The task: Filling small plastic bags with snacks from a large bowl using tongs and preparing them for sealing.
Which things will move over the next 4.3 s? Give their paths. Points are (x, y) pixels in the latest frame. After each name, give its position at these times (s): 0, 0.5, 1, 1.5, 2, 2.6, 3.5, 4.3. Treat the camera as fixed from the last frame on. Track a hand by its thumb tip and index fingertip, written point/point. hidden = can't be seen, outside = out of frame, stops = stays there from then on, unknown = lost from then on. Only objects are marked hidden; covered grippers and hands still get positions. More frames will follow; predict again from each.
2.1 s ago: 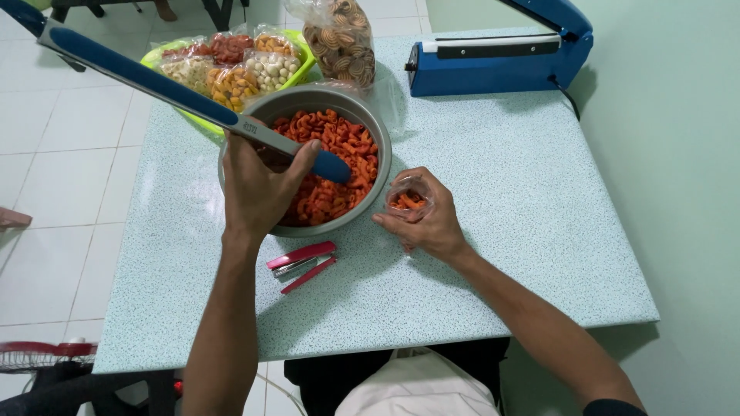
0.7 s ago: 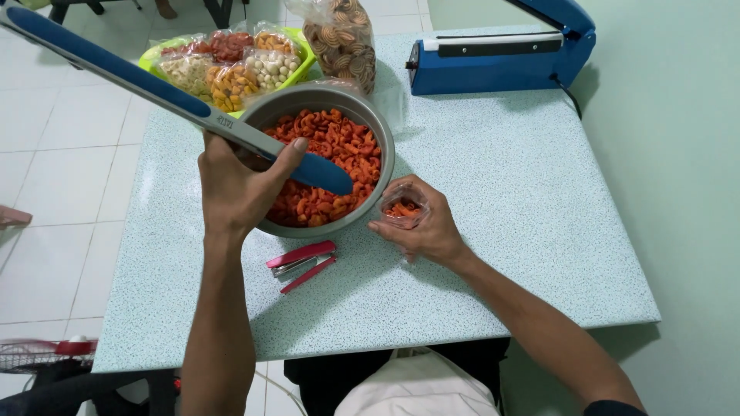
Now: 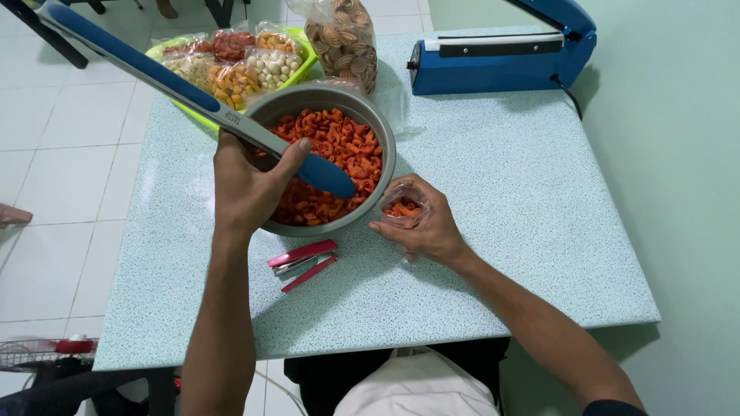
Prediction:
blue and steel tongs: (202, 102) (209, 117) (236, 126) (235, 138) (212, 164) (355, 169) (404, 181) (243, 131)
small clear bag of red snacks: (404, 211) (403, 215) (406, 214) (423, 211) (412, 207) (452, 184) (448, 186) (439, 185)
left hand: (306, 142)/(274, 109) (299, 134)/(272, 129) (342, 159)/(307, 136) (347, 179)/(307, 137) (362, 220)/(310, 146) (411, 245)/(397, 214) (403, 237)/(416, 190) (380, 199)/(354, 154)
right hand: (374, 227)/(386, 195) (374, 228)/(385, 200) (371, 227)/(383, 201) (375, 224)/(384, 195) (383, 227)/(393, 192) (422, 172)/(442, 156) (417, 178)/(433, 157) (411, 197)/(419, 168)

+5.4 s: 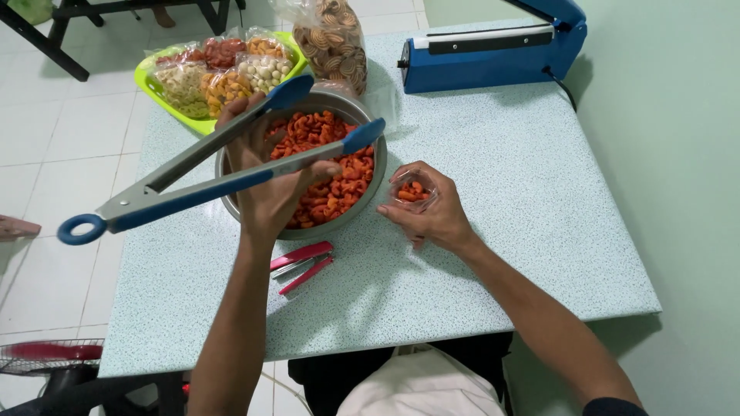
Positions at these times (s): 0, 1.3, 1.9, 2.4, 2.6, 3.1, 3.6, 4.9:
blue and steel tongs: (231, 164) (288, 185) stops
small clear bag of red snacks: (413, 198) (412, 198) (420, 192) (446, 180) (431, 184) (424, 187) (432, 189) (435, 198)
left hand: (345, 161)/(251, 101) (267, 248)/(217, 148) (345, 229)/(354, 224) (444, 227)/(434, 197) (432, 225)/(436, 201) (428, 210)/(433, 199) (439, 227)/(427, 204) (420, 219)/(425, 201)
right hand: (383, 213)/(391, 184) (383, 210)/(390, 182) (389, 195)/(404, 173) (412, 182)/(436, 147) (417, 209)/(430, 140) (438, 218)/(435, 172) (436, 218)/(439, 188) (436, 216)/(434, 180)

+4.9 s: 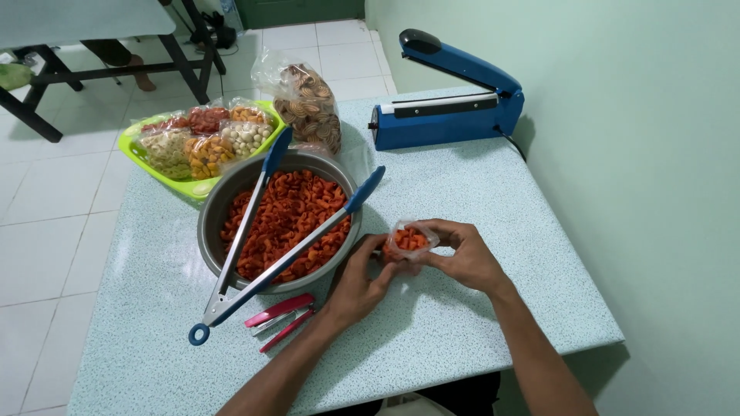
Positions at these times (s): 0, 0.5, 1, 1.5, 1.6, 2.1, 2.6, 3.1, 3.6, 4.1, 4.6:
small clear bag of red snacks: (408, 245) (413, 244) (412, 247) (408, 248) (409, 247) (408, 247) (405, 253) (413, 259) (415, 260) (412, 266) (411, 269)
left hand: (396, 265)/(400, 247) (398, 265)/(404, 250) (397, 266)/(403, 252) (393, 262)/(402, 250) (392, 261)/(398, 249) (401, 268)/(402, 241) (394, 254)/(399, 243) (396, 263)/(399, 260) (396, 265)/(399, 266) (396, 265)/(398, 268) (409, 275)/(401, 264)
right hand: (410, 261)/(406, 228) (415, 255)/(411, 226) (409, 256)/(405, 223) (415, 255)/(409, 227) (415, 253)/(409, 226) (417, 253)/(410, 226) (417, 245)/(407, 235) (424, 248)/(419, 241) (425, 245)/(420, 239) (413, 277)/(407, 235) (413, 263)/(417, 246)

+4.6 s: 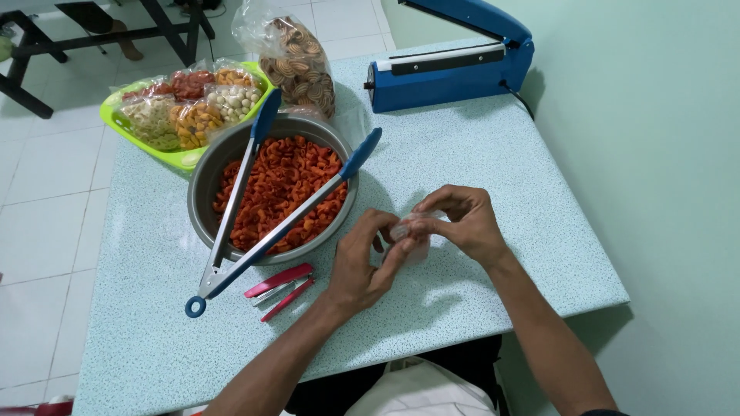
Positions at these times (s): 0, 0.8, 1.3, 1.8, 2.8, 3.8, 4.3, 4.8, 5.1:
left hand: (409, 242)/(400, 231) (410, 245)/(399, 226) (398, 232)/(396, 234) (391, 230)/(393, 227) (409, 239)/(402, 229) (394, 229)/(396, 223) (389, 229)/(392, 215) (385, 228)/(393, 213) (389, 230)/(386, 208)
right hand: (413, 229)/(417, 212) (421, 205)/(419, 189) (417, 207)/(411, 203) (402, 226)/(395, 210) (415, 209)/(400, 210) (425, 213)/(407, 208) (429, 210)/(410, 202) (424, 213)/(406, 193) (415, 217)/(404, 211)

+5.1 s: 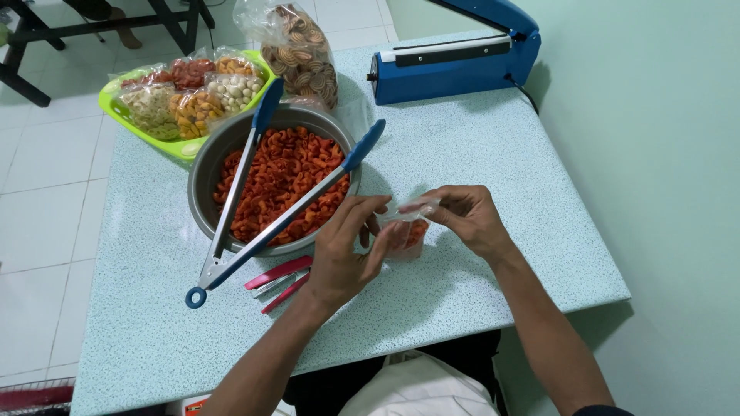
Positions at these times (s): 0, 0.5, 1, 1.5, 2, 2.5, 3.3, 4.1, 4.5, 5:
left hand: (391, 223)/(389, 201) (390, 222)/(394, 212) (395, 231)/(399, 225) (391, 224)/(395, 216) (393, 232)/(398, 223) (388, 228)/(397, 216) (384, 228)/(392, 210) (399, 232)/(404, 224) (406, 232)/(404, 212) (391, 230)/(395, 223)
right hand: (417, 211)/(406, 204) (420, 209)/(410, 206) (425, 206)/(412, 203) (421, 207)/(412, 208) (414, 246)/(400, 192) (400, 258)/(387, 226) (413, 217)/(400, 219) (449, 198)/(438, 202) (452, 204)/(440, 206) (433, 212)/(426, 213)

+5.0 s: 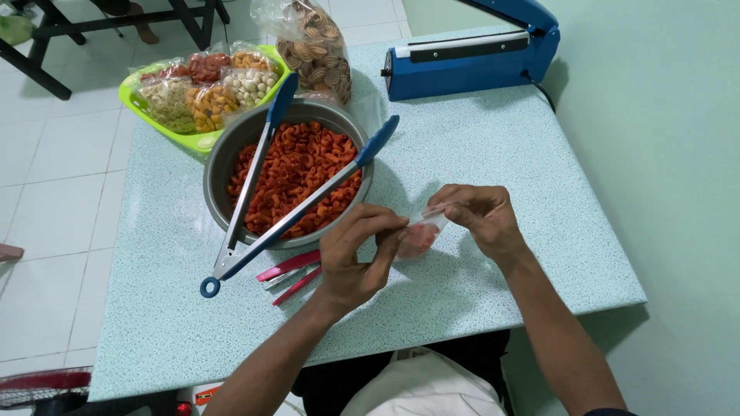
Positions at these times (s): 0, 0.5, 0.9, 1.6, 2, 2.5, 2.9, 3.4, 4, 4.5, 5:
left hand: (404, 227)/(408, 220) (406, 229)/(407, 222) (394, 227)/(399, 217) (406, 223)/(405, 228) (401, 218)/(408, 220) (400, 226)/(401, 230) (401, 224)/(410, 226) (406, 230)/(402, 237) (414, 233)/(405, 199) (422, 236)/(414, 225) (418, 228)/(419, 231)
right hand: (446, 209)/(438, 210) (449, 208)/(439, 209) (450, 202)/(439, 203) (441, 208)/(430, 207) (434, 215)/(428, 209) (431, 221)/(434, 216) (435, 216)/(436, 210) (430, 222)/(432, 208) (442, 198)/(438, 178) (432, 198)/(429, 182) (421, 226)/(429, 223)

